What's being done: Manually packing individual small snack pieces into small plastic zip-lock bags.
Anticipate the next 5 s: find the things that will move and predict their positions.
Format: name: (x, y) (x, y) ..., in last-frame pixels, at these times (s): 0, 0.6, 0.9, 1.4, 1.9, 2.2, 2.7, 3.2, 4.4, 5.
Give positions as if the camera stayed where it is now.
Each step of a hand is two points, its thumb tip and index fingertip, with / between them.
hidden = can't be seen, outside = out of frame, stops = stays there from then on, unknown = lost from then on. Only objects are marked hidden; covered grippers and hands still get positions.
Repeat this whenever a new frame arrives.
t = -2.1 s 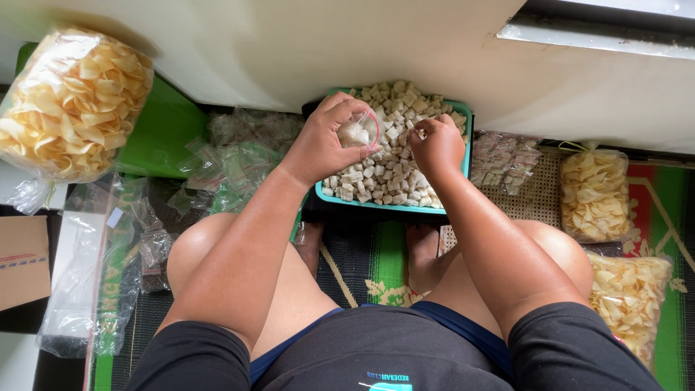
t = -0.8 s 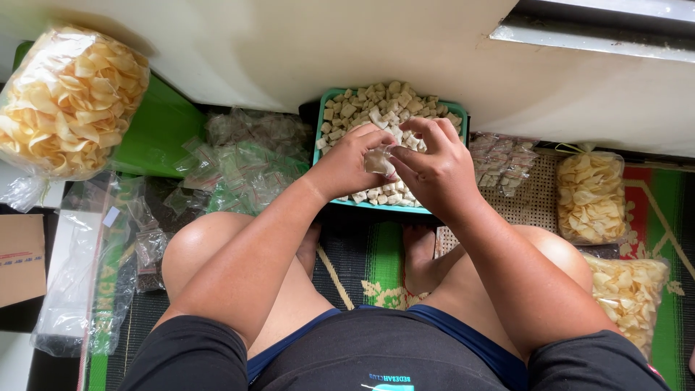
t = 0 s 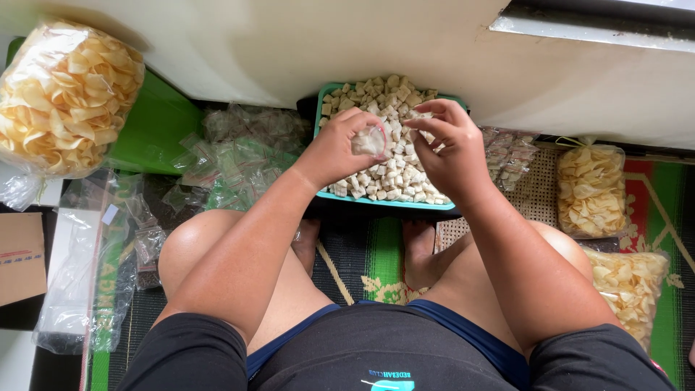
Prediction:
small zip-lock bag of snack cubes: (369, 140) (356, 134) (358, 131) (360, 131) (377, 146) (376, 144) (356, 128) (358, 128) (382, 147) (382, 137)
left hand: (385, 161)/(383, 130) (374, 152)/(371, 120) (376, 151)/(371, 117) (371, 151)/(365, 119) (388, 164)/(387, 138) (388, 159)/(385, 133) (370, 147)/(360, 118) (370, 145)/(363, 116) (393, 167)/(392, 135) (398, 155)/(385, 129)
right hand: (415, 133)/(409, 128) (395, 152)/(393, 145) (387, 149)/(389, 145) (385, 136)/(390, 128) (386, 145)/(391, 141) (388, 138)/(389, 132) (402, 143)/(402, 136) (382, 158)/(387, 158) (388, 149)/(390, 147) (394, 142)/(395, 137)

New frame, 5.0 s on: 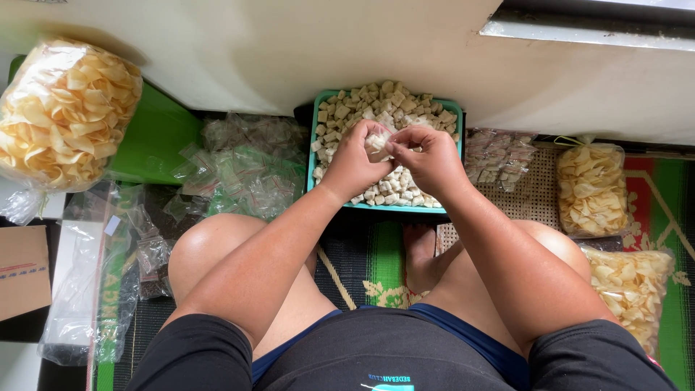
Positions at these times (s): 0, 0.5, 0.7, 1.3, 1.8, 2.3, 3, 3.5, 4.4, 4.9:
small zip-lock bag of snack cubes: (378, 143) (384, 158) (384, 157) (420, 143) (644, 182) (565, 228) (514, 174) (509, 171) (516, 180) (516, 180)
left hand: (395, 161)/(381, 136) (389, 142)/(387, 133) (389, 139)/(385, 132) (349, 126)/(344, 125) (311, 167)/(305, 161) (273, 200)/(261, 193) (282, 194)/(270, 186) (289, 193)/(279, 185) (297, 182)/(288, 175) (349, 168)/(345, 158)
right hand: (390, 148)/(391, 143) (397, 143)/(397, 136) (393, 140)/(397, 124) (427, 126)/(427, 120) (658, 159)/(661, 157) (570, 218)/(569, 217) (500, 182)/(502, 172) (499, 163)/(501, 163) (575, 154)/(575, 153) (554, 101)/(544, 100)

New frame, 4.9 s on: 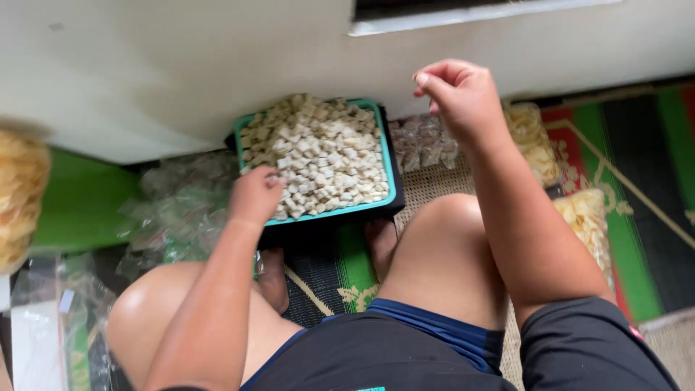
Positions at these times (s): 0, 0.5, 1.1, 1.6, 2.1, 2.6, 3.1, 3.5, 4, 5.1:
clear zip-lock bag with red strip: hidden hidden hidden (135, 232) (119, 240) (125, 196) (273, 160) (274, 144) (277, 119) (279, 150)
left hand: (283, 182)/(277, 173) (257, 181)/(258, 161) (134, 260)/(142, 271) (178, 214)/(161, 229) (147, 228)/(152, 237) (90, 172)/(105, 178) (257, 126)/(282, 148) (256, 125)/(290, 149) (266, 134)/(265, 131) (302, 169)/(263, 115)
right hand: (422, 79)/(415, 79) (339, 164)/(343, 157) (335, 170)/(338, 167) (339, 175)/(342, 174) (315, 172)/(315, 168) (281, 183)/(270, 169) (286, 194)/(253, 150) (293, 154)/(281, 122) (287, 115)/(293, 116) (290, 144)/(290, 140)

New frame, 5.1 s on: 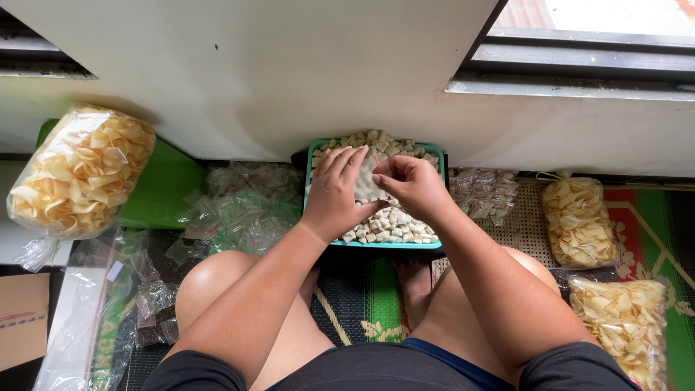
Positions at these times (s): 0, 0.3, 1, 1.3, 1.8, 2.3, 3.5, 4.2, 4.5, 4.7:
clear zip-lock bag with red strip: (368, 181) (364, 181) (371, 184) (371, 188) (367, 184) (361, 190) (339, 166) (341, 177) (351, 179) (354, 184)
pale snack cube: hidden hidden hidden hidden hidden hidden hidden (381, 157) (377, 168) (366, 181)
left hand: (386, 203)/(365, 149) (382, 199)/(369, 158) (383, 206)/(372, 161) (383, 209)/(376, 166) (382, 199)/(371, 168) (375, 202)/(371, 179) (359, 172)/(345, 158) (353, 188)/(343, 168) (360, 194)/(348, 169) (365, 198)/(355, 171)
right hand: (378, 178)/(377, 174) (375, 179)/(375, 172) (383, 177)/(381, 175) (388, 178)/(384, 177) (391, 182)/(383, 175) (396, 205)/(366, 191) (379, 186)/(386, 183) (388, 167)/(390, 162) (387, 174)/(389, 167) (378, 184)/(379, 175)

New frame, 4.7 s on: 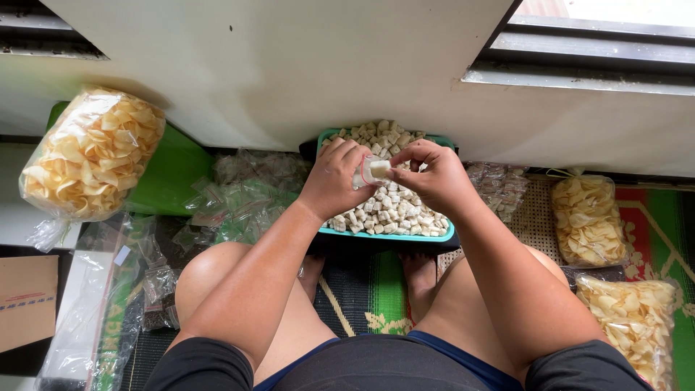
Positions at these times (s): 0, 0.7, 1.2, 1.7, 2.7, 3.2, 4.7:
clear zip-lock bag with red strip: (368, 172) (371, 165) (374, 163) (376, 178) (347, 144) (339, 147) (372, 175)
pale snack cube: (380, 168) (364, 173) (372, 171) (361, 185) (331, 159) (323, 160) hidden
left hand: (378, 186)/(369, 159) (374, 170)/(371, 163) (377, 168)/(374, 167) (374, 164)/(375, 173) (324, 132)/(337, 141) (311, 133)/(329, 140) (378, 172)/(375, 167)
right hand: (392, 172)/(393, 163) (393, 177)/(394, 170) (400, 179)/(395, 176) (397, 186)/(382, 187) (387, 167)/(384, 157) (372, 159)/(372, 154) (387, 169)/(389, 168)

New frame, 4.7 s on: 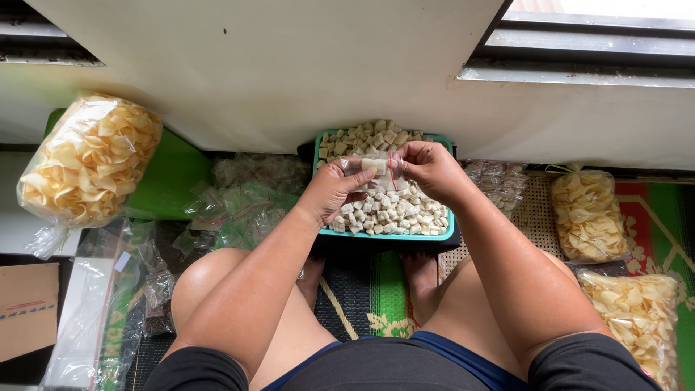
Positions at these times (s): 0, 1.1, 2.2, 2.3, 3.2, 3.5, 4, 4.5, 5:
clear zip-lock bag with red strip: (371, 174) (377, 180) (343, 144) (344, 146) (335, 143) (332, 144) (341, 151) (360, 164) (367, 166)
pale snack cube: hidden hidden (328, 159) (329, 161) (321, 160) (317, 161) (322, 166) (345, 176) (353, 178)
pale snack cube: (375, 166) (370, 170) (325, 137) (325, 139) (317, 138) (314, 139) (322, 145) (347, 154) (354, 157)
left hand: (378, 171)/(374, 166) (377, 176)/(376, 170) (327, 139)/(326, 135) (328, 140)/(327, 136) (317, 139)/(318, 138) (315, 140)/(316, 139) (323, 145)/(323, 144) (350, 157)/(348, 152) (356, 157)/(354, 154)
right hand: (387, 167)/(388, 166) (377, 185)/(385, 179) (409, 181)/(406, 176) (403, 181)/(401, 175) (366, 185)/(362, 173) (364, 186)/(363, 174) (386, 157)/(389, 140) (388, 174)/(391, 154) (389, 177)/(386, 161)

